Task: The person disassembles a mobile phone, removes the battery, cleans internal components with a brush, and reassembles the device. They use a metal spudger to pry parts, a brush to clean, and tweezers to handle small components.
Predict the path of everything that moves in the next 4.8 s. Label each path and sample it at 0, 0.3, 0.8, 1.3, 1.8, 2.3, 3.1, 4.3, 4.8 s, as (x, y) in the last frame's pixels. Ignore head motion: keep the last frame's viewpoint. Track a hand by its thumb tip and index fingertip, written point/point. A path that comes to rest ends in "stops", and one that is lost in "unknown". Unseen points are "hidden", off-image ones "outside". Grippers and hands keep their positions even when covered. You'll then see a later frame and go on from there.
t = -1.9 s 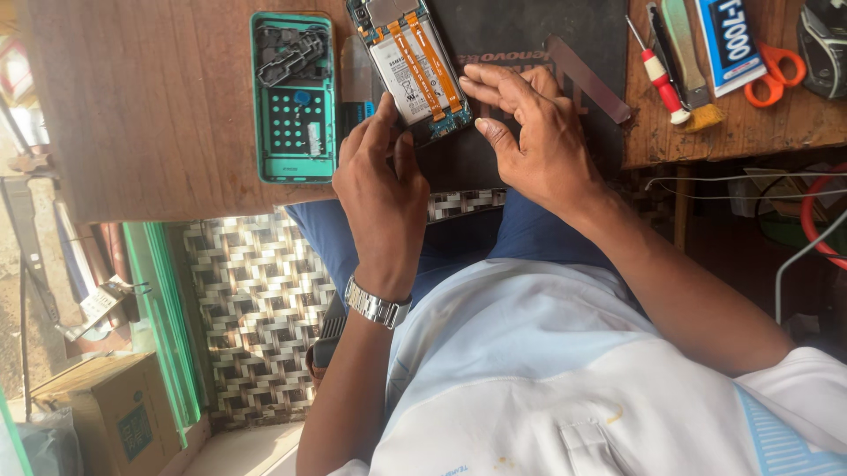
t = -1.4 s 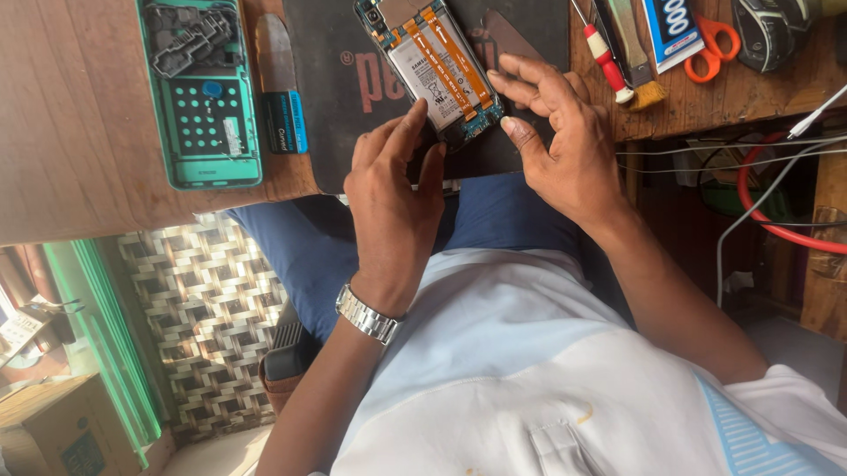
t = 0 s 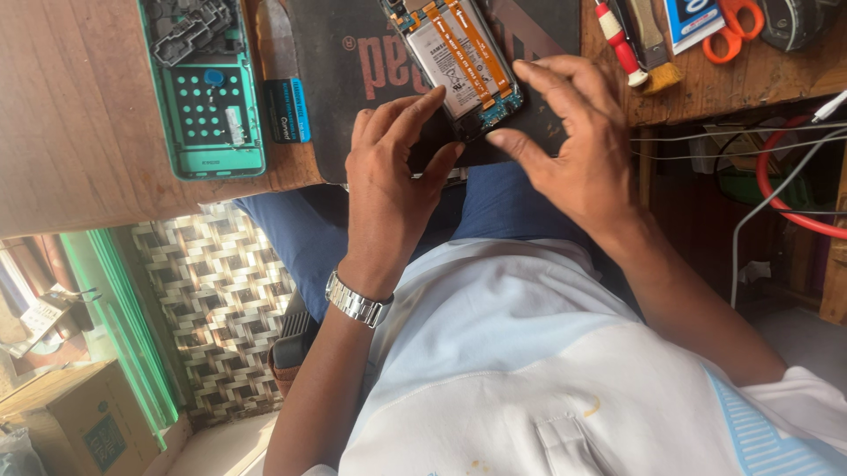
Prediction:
opened smartphone: (451, 61) (453, 62) (450, 59) (451, 57) (453, 35) (472, 69) (456, 55) (449, 54) (448, 55)
left hand: (458, 150)/(444, 89) (459, 149)/(442, 86) (458, 146)/(439, 86) (448, 103)/(402, 25) (402, 83)/outside (439, 140)/(397, 6) (437, 130)/outside (434, 126)/outside (434, 124)/outside
right hand: (490, 143)/(522, 68) (493, 139)/(519, 68) (504, 110)/(505, 92) (500, 57)/(494, 34) (453, 118)/(474, 5) (519, 93)/(455, 49) (437, 96)/(444, 83) (436, 92)/(450, 86) (439, 98)/(444, 92)

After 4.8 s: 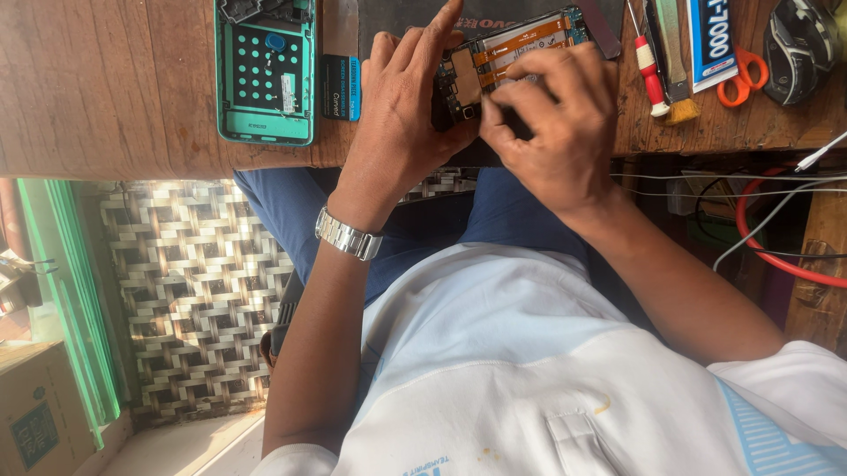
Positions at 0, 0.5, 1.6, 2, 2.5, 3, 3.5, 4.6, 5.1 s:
narrow orange flex cable: (503, 69) (503, 69) (503, 69) (503, 69) (503, 69) (503, 69) (503, 69) (522, 77) (521, 76)
left hand: (480, 129)/outside (482, 131)/outside (482, 131)/outside (484, 131)/outside (482, 132)/outside (482, 129)/(468, 4) (457, 124)/(479, 29) (482, 109)/(483, 67) (480, 108)/(482, 71)
right hand: (492, 104)/(501, 99) (499, 87)/(500, 74) (511, 80)/(509, 72) (495, 83)/(499, 75) (487, 94)/(495, 77) (633, 20)/(630, 5) (595, 86)/(595, 71) (572, 98)/(578, 91) (561, 103)/(571, 88)

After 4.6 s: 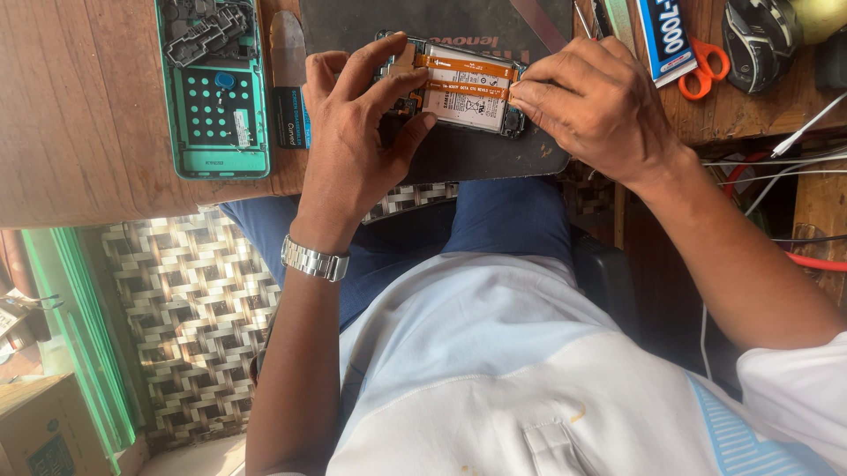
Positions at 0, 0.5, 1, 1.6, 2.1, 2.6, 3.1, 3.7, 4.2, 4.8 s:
narrow orange flex cable: (466, 89) (464, 88) (465, 87) (467, 83) (467, 77) (451, 95) (277, 65) (155, 57) (166, 81) (163, 85)
teal phone back cover: (214, 85) (214, 85) (214, 85) (214, 85) (214, 85) (214, 85) (214, 85) (190, 90) (185, 83) (185, 83)
left hand: (431, 123)/(425, 82) (429, 122)/(425, 86) (430, 121)/(425, 81) (432, 122)/(421, 74) (430, 117)/(416, 58) (374, 100)/(330, 54) (306, 115)/(316, 107) (154, 95)/(147, 95) (144, 110)/(124, 93) (399, 97)/(388, 62)
right hand: (521, 104)/(525, 96) (511, 110)/(518, 94) (515, 110)/(523, 96) (521, 102)/(527, 96) (527, 96)/(534, 91) (459, 105)/(469, 103) (340, 163)/(335, 142) (467, 105)/(471, 98) (548, 75)/(551, 67) (534, 81)/(534, 70)

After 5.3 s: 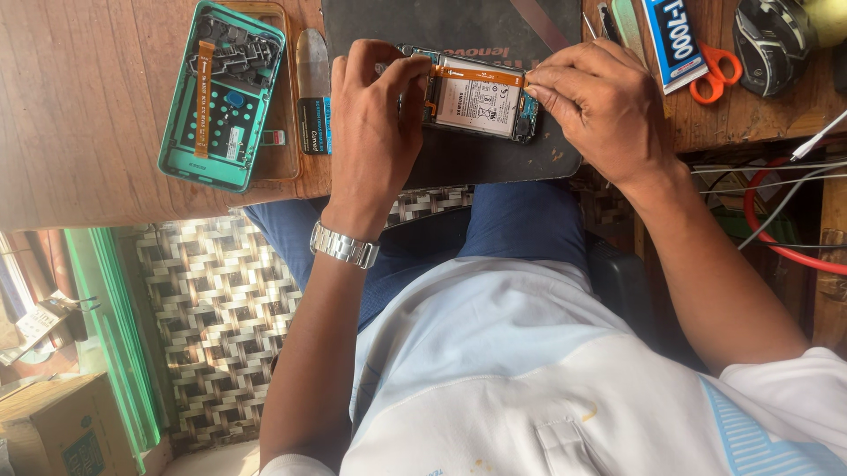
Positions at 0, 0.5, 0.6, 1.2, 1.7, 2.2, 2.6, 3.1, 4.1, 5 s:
wide orange flex cable: (479, 75) (480, 76) (481, 78) (478, 78) (481, 77) (482, 76) (482, 75) (459, 78) hidden hidden
left hand: (415, 82)/(423, 63) (426, 82)/(431, 62) (428, 79)/(431, 64) (423, 82)/(427, 62) (425, 82)/(430, 61) (425, 83)/(431, 60) (403, 83)/(412, 49) (418, 75)/(417, 32) (415, 73)/(409, 43) (410, 79)/(406, 55)
right hand: (537, 89)/(538, 82) (535, 90)/(542, 85) (535, 92)/(541, 88) (524, 94)/(533, 84) (523, 92)/(534, 84) (529, 97)/(538, 82) (512, 88)/(512, 70) (460, 78)/(462, 67) (450, 87)/(456, 76) (448, 90)/(450, 85)

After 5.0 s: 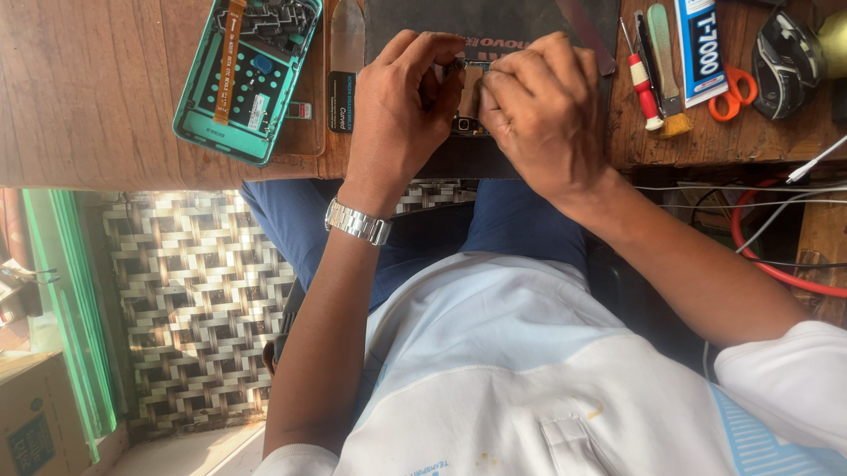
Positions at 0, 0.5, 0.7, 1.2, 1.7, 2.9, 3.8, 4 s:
opened smartphone: (510, 99) (511, 105) (510, 107) (525, 115) stops
wide orange flex cable: hidden hidden (498, 89) (538, 94) (546, 94) (552, 86) (561, 76) (537, 85)
left hand: (457, 73)/(458, 48) (458, 80)/(463, 57) (462, 79)/(465, 54) (489, 101)/(491, 81) (499, 103)/(501, 89) (498, 107)/(499, 89) (501, 75)/(490, 62) (482, 59)/(470, 39)
right hand: (492, 88)/(495, 83) (490, 92)/(496, 88) (521, 91)/(522, 82) (598, 108)/(597, 95) (592, 103)/(594, 98) (610, 81)/(613, 74) (616, 84)/(629, 81) (587, 104)/(597, 97)

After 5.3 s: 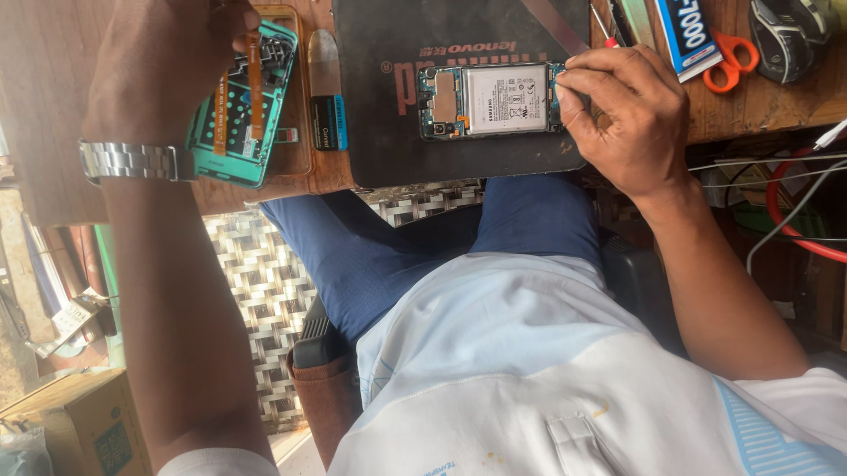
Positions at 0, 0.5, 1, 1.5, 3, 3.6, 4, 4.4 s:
opened smartphone: (492, 100) (492, 100) (492, 100) (499, 103) (470, 79) stops
left hand: (237, 12)/(233, 13) (243, 20)/outside (273, 19)/outside (459, 136)/(461, 104) (433, 51)/(407, 55) (430, 38)/(412, 43) (424, 39)/(406, 25) (427, 107)/(420, 76)
right hand: (570, 92)/(570, 86) (593, 81)/(593, 66) (576, 126)/(591, 62) (549, 143)/(577, 50) (465, 174)/(530, 109) (469, 163)/(517, 115) (488, 159)/(516, 107) (505, 157)/(522, 113)

